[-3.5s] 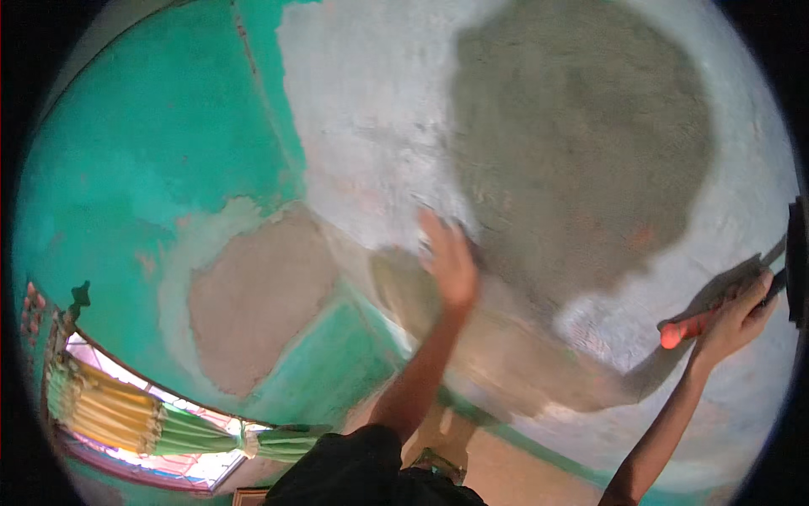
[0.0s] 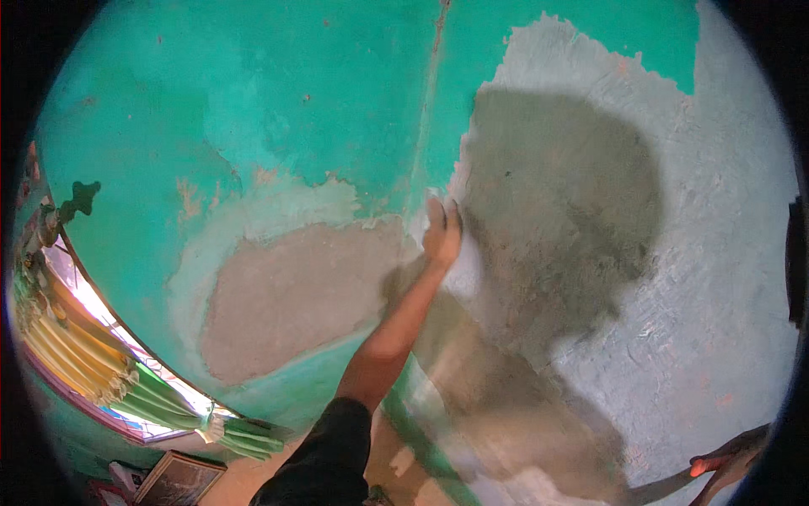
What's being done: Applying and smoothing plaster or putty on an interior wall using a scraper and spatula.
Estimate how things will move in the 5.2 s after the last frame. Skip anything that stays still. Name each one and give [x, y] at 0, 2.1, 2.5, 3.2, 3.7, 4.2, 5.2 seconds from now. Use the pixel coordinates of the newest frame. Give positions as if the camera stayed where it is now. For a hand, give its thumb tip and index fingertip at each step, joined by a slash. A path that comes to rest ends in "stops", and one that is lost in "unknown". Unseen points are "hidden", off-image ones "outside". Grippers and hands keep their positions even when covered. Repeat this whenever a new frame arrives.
small spatula with short black handle: [437, 206] [452, 278] [475, 293] [483, 302] [471, 297] [483, 280] [500, 299]
left hand: [446, 207]/[429, 200] [468, 285]/[467, 279] [488, 303]/[481, 292] [494, 320]/[485, 301] [478, 301]/[468, 290] [502, 297]/[481, 276] [507, 312]/[494, 284]

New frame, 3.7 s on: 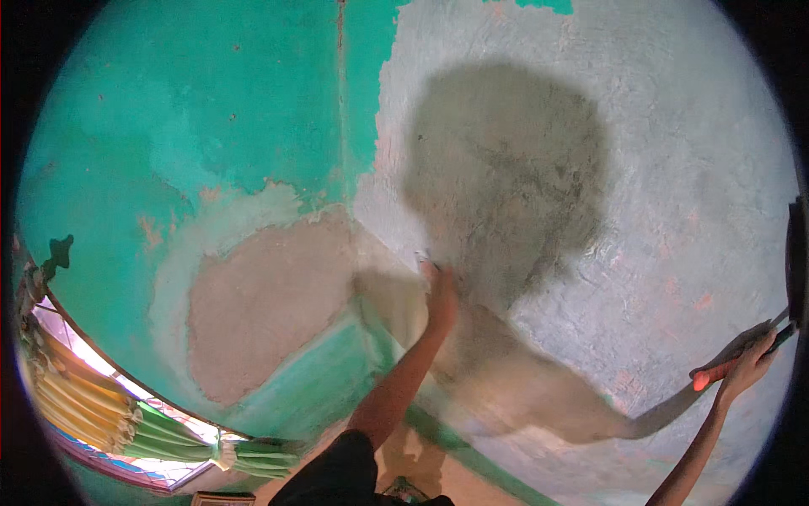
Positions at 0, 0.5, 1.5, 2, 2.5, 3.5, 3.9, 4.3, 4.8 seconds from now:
small spatula with short black handle: [427, 266] [431, 246] [451, 259] [430, 226] [393, 192] [403, 187] [436, 162] [407, 140] [419, 108]
left hand: [433, 267]/[424, 261] [452, 257]/[430, 243] [461, 271]/[442, 247] [448, 245]/[427, 222] [414, 198]/[398, 196] [431, 195]/[405, 180] [443, 176]/[425, 153] [435, 143]/[417, 141] [462, 109]/[430, 101]

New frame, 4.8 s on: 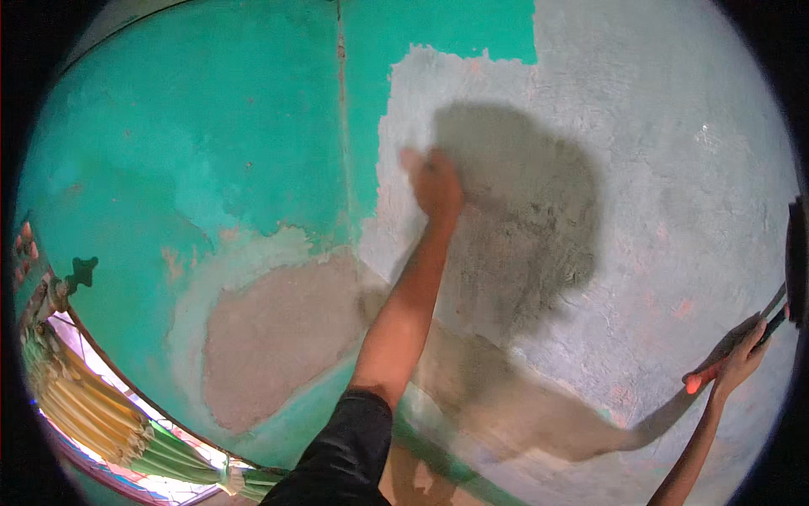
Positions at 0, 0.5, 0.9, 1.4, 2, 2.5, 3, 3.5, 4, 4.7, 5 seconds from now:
small spatula with short black handle: [413, 157] [425, 141] [405, 114] [406, 89] [437, 64] [436, 62] [443, 61] [422, 66] [407, 68] [436, 69] [429, 66]
left hand: [450, 156]/[423, 150] [445, 142]/[421, 139] [443, 118]/[416, 110] [440, 93]/[414, 85] [459, 73]/[433, 54] [460, 69]/[433, 58] [463, 72]/[435, 61] [445, 77]/[416, 67] [436, 83]/[410, 72] [449, 75]/[420, 63] [458, 77]/[428, 60]

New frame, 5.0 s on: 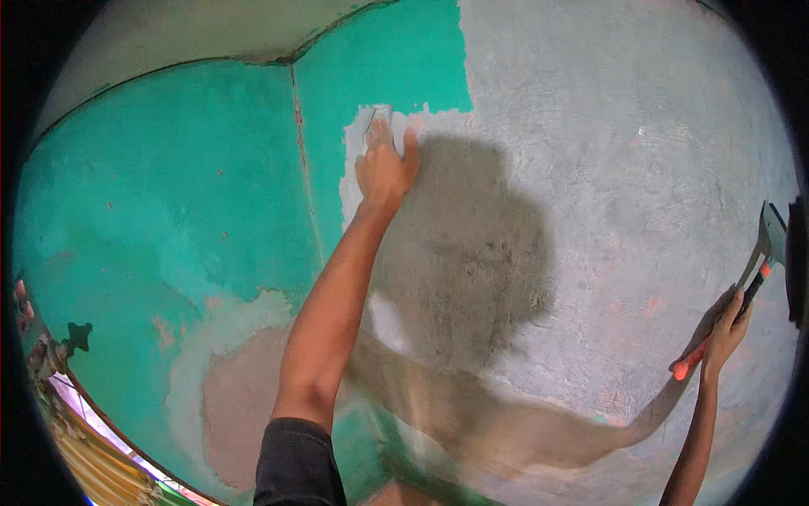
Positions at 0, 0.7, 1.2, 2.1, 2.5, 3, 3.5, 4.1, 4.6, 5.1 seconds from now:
long scraper with orange and black handle: [745, 301] [742, 279] [677, 199] [438, 207] [429, 198] [424, 194] [428, 161] [412, 198] [426, 150] [414, 192]
small spatula with short black handle: [379, 125] [652, 209] [669, 226] [669, 227] stops
left hand: [406, 132]/[379, 118] [670, 260]/[668, 200] [660, 261]/[657, 229] [432, 238]/[425, 196] [419, 227]/[420, 182] [417, 214]/[423, 169] [415, 199]/[420, 159] [403, 221]/[407, 186] [413, 192]/[411, 158] [405, 209]/[408, 173]
right hand: [740, 295]/[733, 294] [732, 275]/[719, 285] [679, 199]/[653, 197] [652, 236]/[659, 218] [661, 237]/[666, 223] stops

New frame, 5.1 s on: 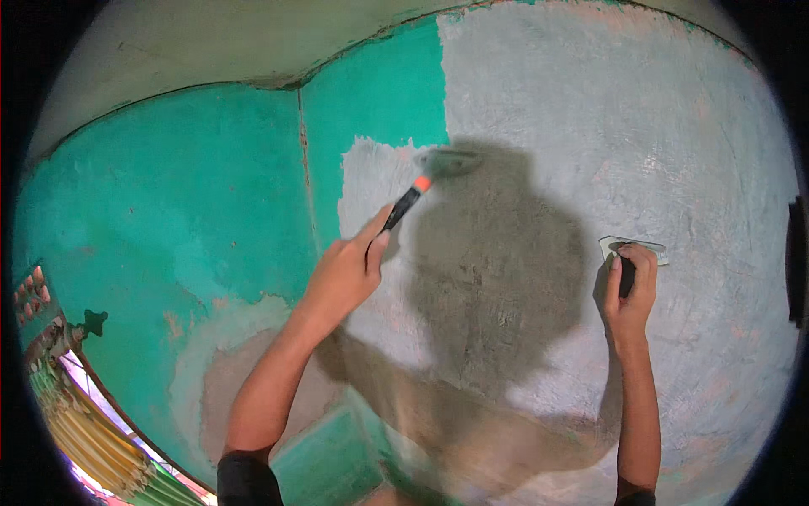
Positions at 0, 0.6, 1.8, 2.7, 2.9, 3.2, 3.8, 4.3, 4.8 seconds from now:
long scraper with orange and black handle: [392, 220] [403, 189] [401, 195] [396, 203] [393, 208] [394, 209] [392, 195] [395, 189] [388, 213]
left hand: [383, 235]/[388, 203] [387, 221]/[388, 192] [389, 223]/[395, 191] [392, 220]/[392, 191] [386, 230]/[388, 201] [387, 233]/[390, 204] [387, 218]/[386, 191] [384, 217]/[385, 188] [392, 213]/[391, 186]

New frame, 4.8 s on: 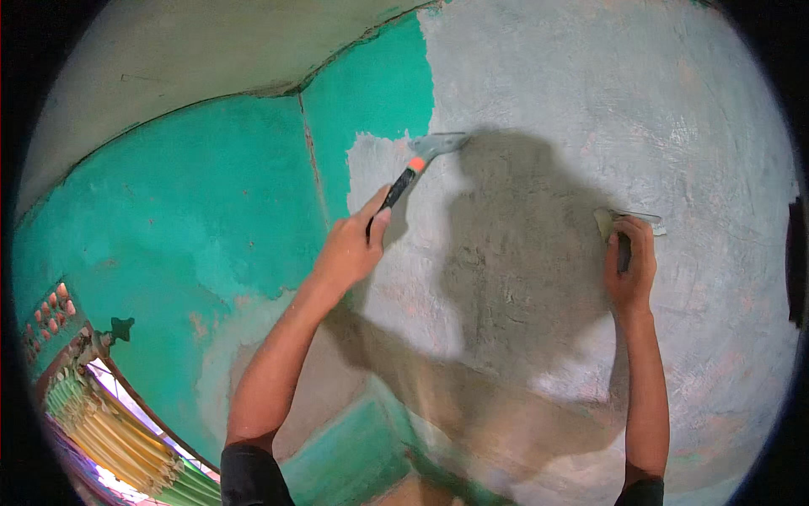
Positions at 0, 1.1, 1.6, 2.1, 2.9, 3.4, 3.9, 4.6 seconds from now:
long scraper with orange and black handle: [388, 201] [382, 195] [391, 175] [389, 204] [385, 190] [381, 204] [374, 203] [375, 198]
left hand: [391, 201]/[390, 176] [379, 214]/[379, 190] [384, 200]/[383, 175] [390, 203]/[389, 176] [382, 206]/[382, 182] [379, 211]/[379, 184] [372, 217]/[373, 193] [370, 216]/[370, 193]

